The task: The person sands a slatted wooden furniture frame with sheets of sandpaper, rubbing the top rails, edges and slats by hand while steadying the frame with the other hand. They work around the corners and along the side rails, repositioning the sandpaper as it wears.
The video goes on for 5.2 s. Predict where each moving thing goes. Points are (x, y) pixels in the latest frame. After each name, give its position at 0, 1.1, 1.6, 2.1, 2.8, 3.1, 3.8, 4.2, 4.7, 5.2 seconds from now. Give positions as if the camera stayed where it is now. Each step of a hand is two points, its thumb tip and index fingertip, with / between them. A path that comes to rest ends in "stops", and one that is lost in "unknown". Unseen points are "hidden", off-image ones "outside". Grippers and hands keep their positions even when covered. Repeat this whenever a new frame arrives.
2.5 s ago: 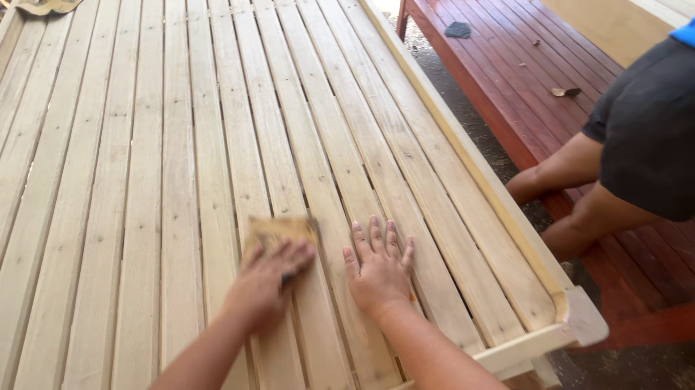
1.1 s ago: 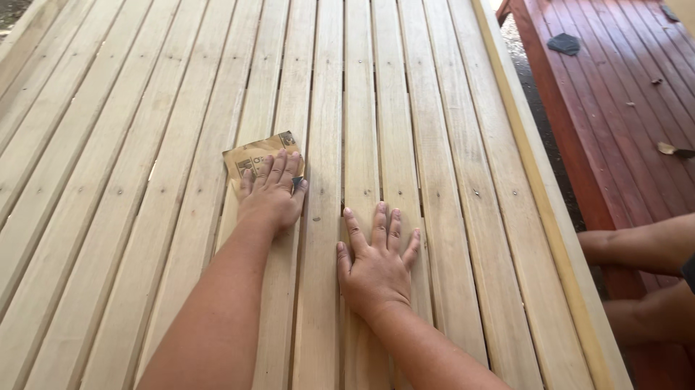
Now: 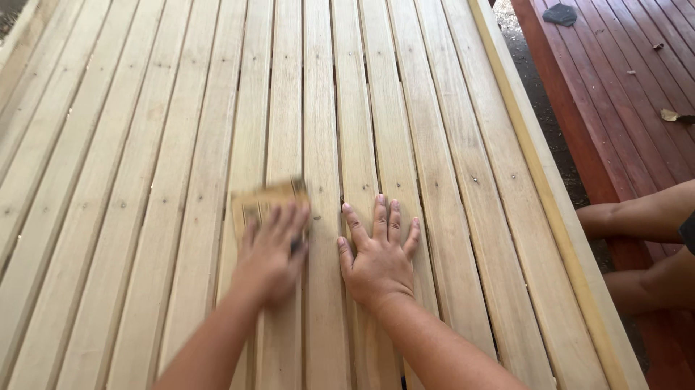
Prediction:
tan 3M sandpaper sheet with dark grit side: (270, 214) (271, 281) (267, 199) (280, 384) (306, 371) (447, 369) (359, 356) (530, 362) (474, 292) (478, 255)
left hand: (305, 246)/(302, 209) (301, 322)/(308, 280) (300, 224)/(303, 192) outside outside outside outside outside (486, 343)/(499, 324) (504, 292)/(509, 261)
right hand: (342, 241)/(349, 205) (343, 237)/(350, 201) (346, 237)/(351, 202) (365, 265)/(367, 227) (437, 315)/(419, 291) (493, 318)/(472, 294) (509, 357)/(495, 326) (588, 332)/(558, 307) (515, 224)/(537, 191) (521, 206)/(529, 173)

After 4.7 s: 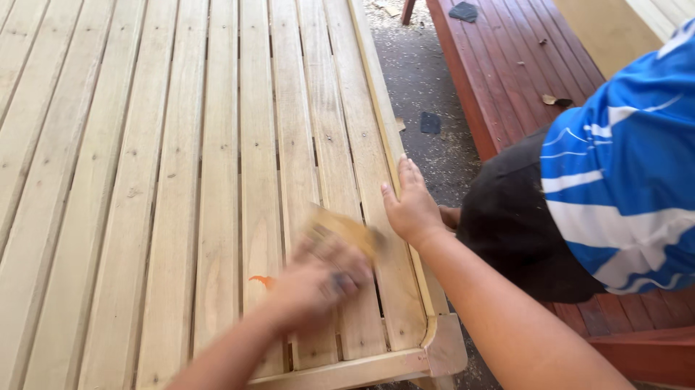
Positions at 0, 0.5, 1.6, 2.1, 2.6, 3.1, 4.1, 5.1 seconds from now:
tan 3M sandpaper sheet with dark grit side: (339, 243) (352, 213) (353, 250) (358, 318) (361, 294) (360, 308) (359, 303) (342, 180)
left hand: (344, 285)/(364, 271) (372, 244)/(380, 218) (372, 284)/(386, 243) (406, 359)/(395, 323) (400, 339)/(401, 281) (395, 349)/(402, 300) (384, 347)/(406, 295) (365, 196)/(373, 166)
right hand: (386, 185)/(406, 156) (388, 167)/(396, 139) (386, 167)/(392, 139) (380, 159)/(386, 131) (380, 162)/(388, 136) (381, 162)/(388, 134) (381, 160)/(388, 133) (385, 160)/(389, 140)

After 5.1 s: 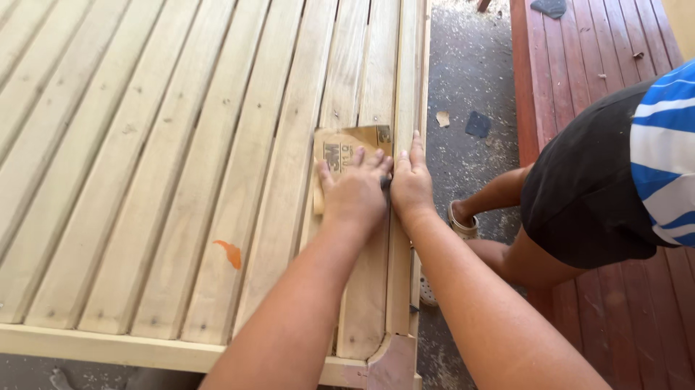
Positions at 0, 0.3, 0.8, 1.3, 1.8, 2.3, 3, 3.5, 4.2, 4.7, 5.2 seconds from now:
tan 3M sandpaper sheet with dark grit side: (351, 165) (337, 285) (359, 101) (339, 265) (350, 166) (339, 195) (328, 104) (298, 298) (305, 132) (261, 232) (266, 102)
left hand: (371, 187)/(388, 157) (362, 334)/(378, 285) (389, 116)/(398, 92) (355, 325)/(373, 281) (380, 182)/(385, 157) (357, 235)/(377, 197) (362, 120)/(365, 101) (313, 347)/(342, 302) (333, 162)/(341, 128) (291, 268)/(303, 228) (296, 127)/(303, 101)
right hand: (404, 152)/(415, 132) (399, 161)/(410, 141) (404, 168)/(417, 151) (402, 155)/(414, 139) (397, 156)/(415, 144) (400, 148)/(417, 142) (397, 159)/(418, 150) (394, 158)/(417, 150) (397, 162)/(421, 156) stops

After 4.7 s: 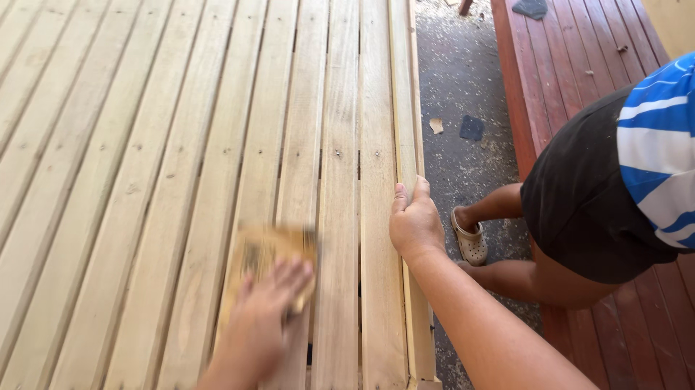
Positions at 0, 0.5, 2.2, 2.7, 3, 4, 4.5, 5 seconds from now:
tan 3M sandpaper sheet with dark grit side: (270, 272) (264, 140) (210, 273) (215, 99) (190, 289) (216, 199) (265, 205) (294, 224)
left hand: (304, 306)/(312, 263) (295, 162)/(300, 135) (246, 320)/(240, 268) (248, 119)/(253, 93) (225, 329)/(224, 279) (239, 230)/(252, 199) (284, 239)/(299, 207) (312, 268)/(326, 234)
right hand: (400, 187)/(422, 177) (404, 191)/(420, 182) (304, 211)/(329, 171) (310, 214)/(335, 175) (315, 208)/(339, 170) (314, 210)/(338, 173) (340, 204)/(351, 176) (350, 193)/(356, 169)

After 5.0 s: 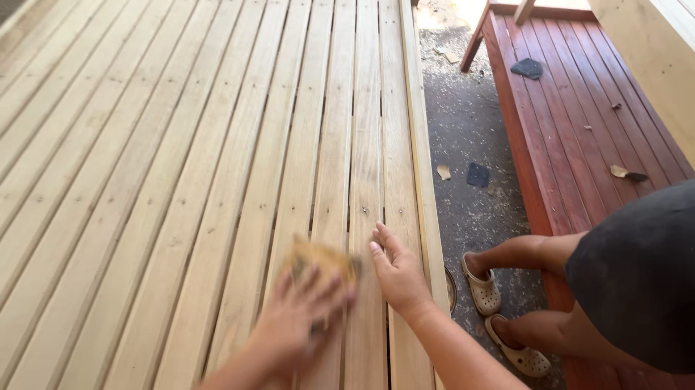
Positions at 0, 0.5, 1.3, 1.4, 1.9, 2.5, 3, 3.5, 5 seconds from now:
tan 3M sandpaper sheet with dark grit side: (319, 274) (354, 210) (376, 303) (359, 226) (312, 341) (395, 330) (286, 375) (1, 374) (290, 382)
left hand: (336, 319)/(351, 285) (370, 249)/(384, 221) (367, 358)/(392, 337) (371, 270)/(386, 247) (339, 384)/(357, 347) (416, 366)/(426, 339) outside outside outside
right hand: (373, 245)/(378, 222) (393, 241)/(404, 207) (398, 235)/(410, 201) (398, 235)/(411, 201) (398, 225)/(410, 196) (399, 218)/(413, 196) (312, 279)/(329, 243) (276, 337)/(284, 301) (412, 343)/(408, 316)

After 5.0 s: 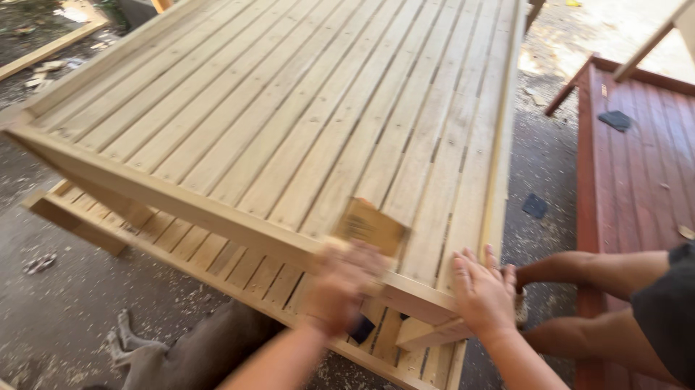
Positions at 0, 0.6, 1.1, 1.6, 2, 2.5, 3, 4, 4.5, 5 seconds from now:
tan 3M sandpaper sheet with dark grit side: (366, 241) (250, 199) (108, 145) outside (32, 117) (97, 167) (102, 158) (67, 101) (153, 84) (171, 84)
left hand: (367, 277)/(380, 272) (263, 227)/(273, 209) (125, 163)/(135, 150) outside (38, 125)/(58, 121) (97, 192)/(116, 183) (67, 187)/(92, 178) (51, 118)/(78, 125) (151, 102)/(174, 93) (163, 101)/(186, 101)
right hand: (457, 264)/(456, 252) (355, 210)/(364, 193) (178, 196)/(197, 169) (130, 173)/(161, 150) (125, 130)/(151, 114) (170, 105)/(189, 88) (164, 105)/(184, 88) (174, 121)/(183, 122) (177, 115)/(190, 117) (172, 115)/(194, 112)

